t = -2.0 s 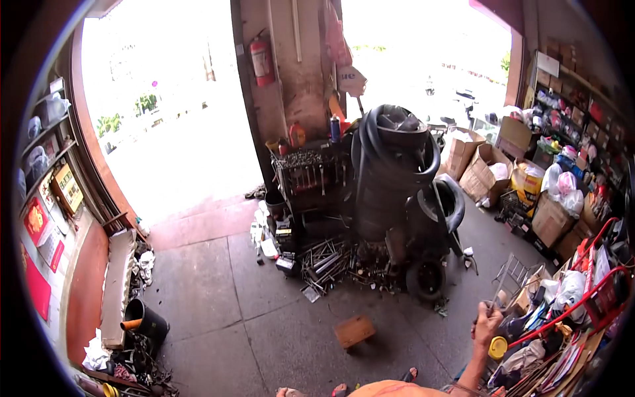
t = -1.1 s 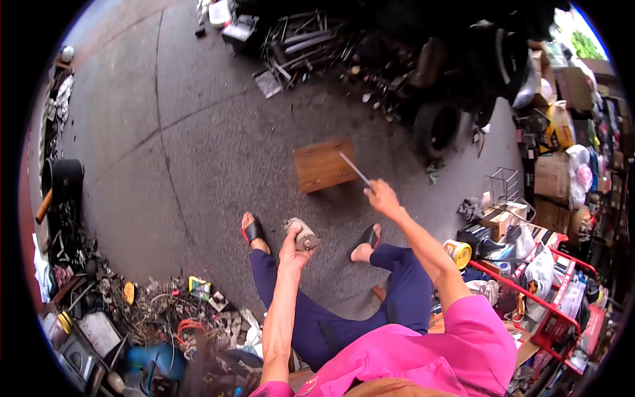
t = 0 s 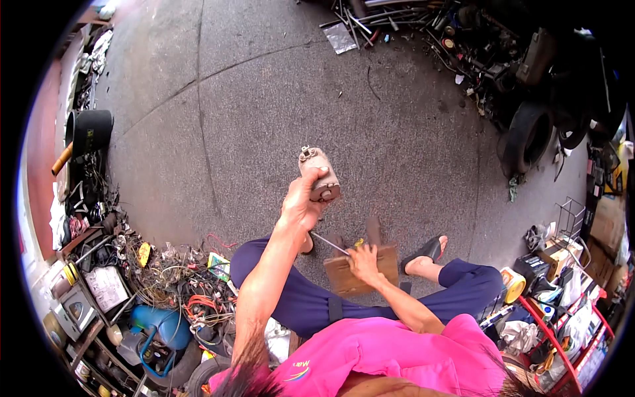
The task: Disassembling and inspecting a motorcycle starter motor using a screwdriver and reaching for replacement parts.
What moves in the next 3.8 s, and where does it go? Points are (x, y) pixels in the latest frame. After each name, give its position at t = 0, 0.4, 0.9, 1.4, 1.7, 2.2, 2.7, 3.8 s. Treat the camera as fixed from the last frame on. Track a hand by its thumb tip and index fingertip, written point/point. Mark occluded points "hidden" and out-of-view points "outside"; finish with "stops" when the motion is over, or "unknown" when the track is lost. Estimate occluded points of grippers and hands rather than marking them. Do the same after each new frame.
dusty grey starter motor: (319, 175) (319, 158) (315, 167) (293, 179) (288, 190) (277, 198) stops
long red-handled screwdriver: (335, 247) (347, 216) (373, 206) (379, 222) (351, 257) (339, 252) (343, 255) (348, 267)
small wooden stool: (361, 271) (357, 258) (366, 243) (351, 282) stops
left hand: (323, 171)/(323, 168) (323, 150)/(321, 148) (309, 161)/(314, 152) (273, 178)/(291, 163) (270, 194)/(291, 173) (264, 206)/(282, 183) (263, 203)/(287, 180) (277, 207)/(286, 181)
right hand: (348, 259)/(348, 252) (347, 232)/(353, 229) (373, 217)/(376, 211) (387, 246)/(387, 230) (368, 289)/(369, 273) (356, 284)/(357, 266) (363, 291)/(363, 271) (363, 293)/(363, 281)

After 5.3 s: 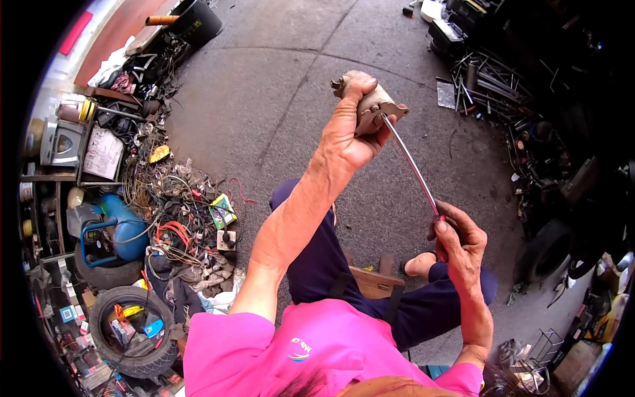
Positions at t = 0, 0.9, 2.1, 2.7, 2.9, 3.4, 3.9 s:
dusty grey starter motor: (369, 101) (356, 103) (358, 87) (364, 86) (362, 88) (359, 89) (348, 93)
long red-handled screwdriver: (426, 190) (417, 189) (421, 196) (416, 195) (415, 197) (422, 189) (418, 189)
left hand: (373, 82)/(372, 90) (364, 89)/(365, 98) (380, 90)/(380, 83) (390, 95)/(386, 82) (389, 96)/(384, 87) (397, 97)/(379, 87) (372, 90)/(362, 88)
right hand: (440, 225)/(438, 205) (438, 221)/(428, 205) (437, 228)/(419, 227) (429, 224)/(407, 232) (426, 223)/(412, 243) (426, 214)/(429, 224) (440, 221)/(422, 206)

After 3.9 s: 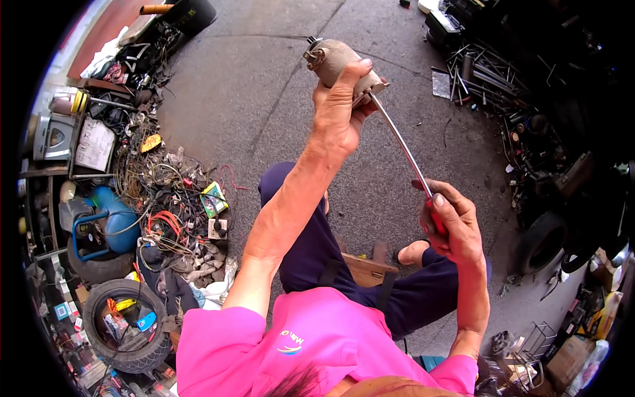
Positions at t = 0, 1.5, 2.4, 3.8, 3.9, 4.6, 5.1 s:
dusty grey starter motor: (344, 69) (345, 81) (342, 81) (332, 87) (331, 87) (339, 86) (343, 84)
long red-handled screwdriver: (416, 167) (407, 186) (409, 175) (405, 177) (405, 178) (403, 185) (406, 184)
left hand: (369, 66)/(359, 66) (361, 67)/(369, 65) (359, 64)/(355, 63) (313, 56)/(349, 69) (315, 58)/(349, 70) (339, 64)/(354, 65) (349, 63)/(359, 64)
right hand: (438, 200)/(419, 185) (414, 212)/(417, 228) (416, 200)/(426, 214) (428, 204)/(412, 210) (432, 205)/(410, 214) (419, 215)/(411, 233) (419, 211)/(415, 229)

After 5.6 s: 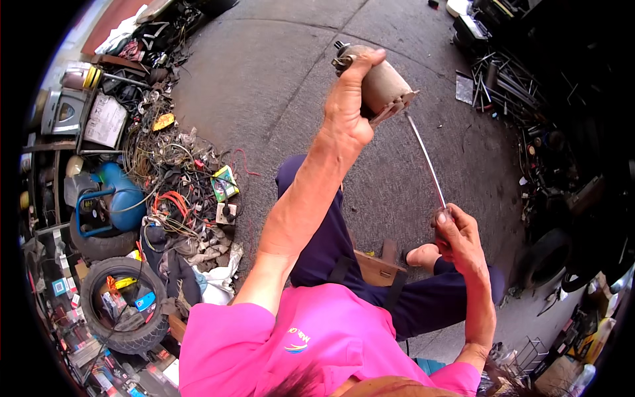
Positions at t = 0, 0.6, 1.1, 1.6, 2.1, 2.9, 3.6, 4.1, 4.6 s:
dusty grey starter motor: (377, 83) (387, 71) (401, 82) (391, 96) (397, 105) (407, 113) (439, 167) (482, 201) (497, 256)
long red-handled screwdriver: (437, 186) (459, 178) (457, 179) (456, 181) (454, 182) (473, 181) (498, 160) (523, 202) (518, 248)
small wooden stool: (377, 271) (377, 271) (377, 271) (377, 271) (377, 271) (377, 271) (377, 271) (377, 271) (336, 273)
left hand: (381, 58)/(374, 64) (429, 91)/(383, 65) (437, 104)/(393, 68) (426, 98)/(396, 81) (427, 106)/(404, 95) (437, 136)/(400, 95) (453, 189)/(442, 155) (484, 219)/(482, 179) (368, 265)/(352, 247)
right hand: (443, 213)/(440, 227) (449, 209)/(452, 218) (446, 212)/(451, 220) (444, 214)/(448, 221) (444, 216)/(448, 223) (455, 216)/(457, 222) (475, 180)/(466, 184) (492, 201)/(490, 195) (507, 256)/(499, 256)

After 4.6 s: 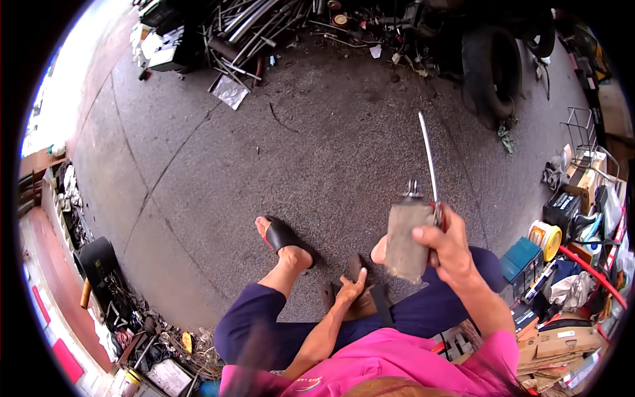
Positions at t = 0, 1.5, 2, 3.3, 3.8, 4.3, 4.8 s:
dusty grey starter motor: (410, 238) (364, 196) (379, 80) (379, 38) (365, 24) stops
long red-handled screwdriver: (434, 181) (372, 121) (409, 23) hidden (374, 25) outside (488, 39)
small wooden stool: (357, 303) (348, 261) (353, 197) (344, 210) stops
left hand: (365, 278)/(344, 277) (370, 223)/(359, 217) (374, 181)/(354, 184) (288, 87)/(287, 58) (307, 77)/(301, 58) (321, 44)/(309, 44) (346, 19)/(328, 14)
right hand: (418, 232)/(420, 217) (365, 160)/(370, 169) (384, 44)/(388, 56) (390, 29)/(382, 39) (371, 16)/(373, 20) (429, 11)/(430, 23) (500, 51)/(493, 58)

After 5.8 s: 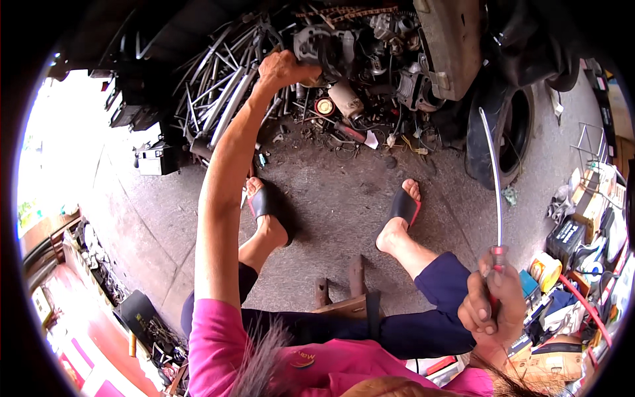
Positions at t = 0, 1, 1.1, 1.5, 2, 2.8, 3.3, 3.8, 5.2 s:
long red-handled screwdriver: (499, 213) (493, 249) (487, 257) (396, 326) (352, 273) (330, 250) (326, 247) (313, 292) (288, 305)
shiny brass-coloured starter motor: (306, 72) (253, 127) (253, 188) (283, 309) (321, 329) (300, 287) (276, 277) (165, 255) (152, 265)
left hand: (316, 72)/(291, 70) (219, 127)/(242, 122) (192, 173)/(236, 177) (227, 289)/(286, 272) (309, 378)/(337, 316) (240, 269)/(334, 278) (219, 261)/(297, 276) (121, 255)/(161, 228) (121, 279)/(151, 246)
right hand: (496, 268)/(487, 269) (431, 288)/(429, 276) (432, 294)/(423, 272) (422, 347)/(365, 318) (373, 302)/(348, 294) (331, 274)/(326, 265) (341, 278)/(329, 262) (359, 335)/(348, 311) (327, 336)/(321, 325)

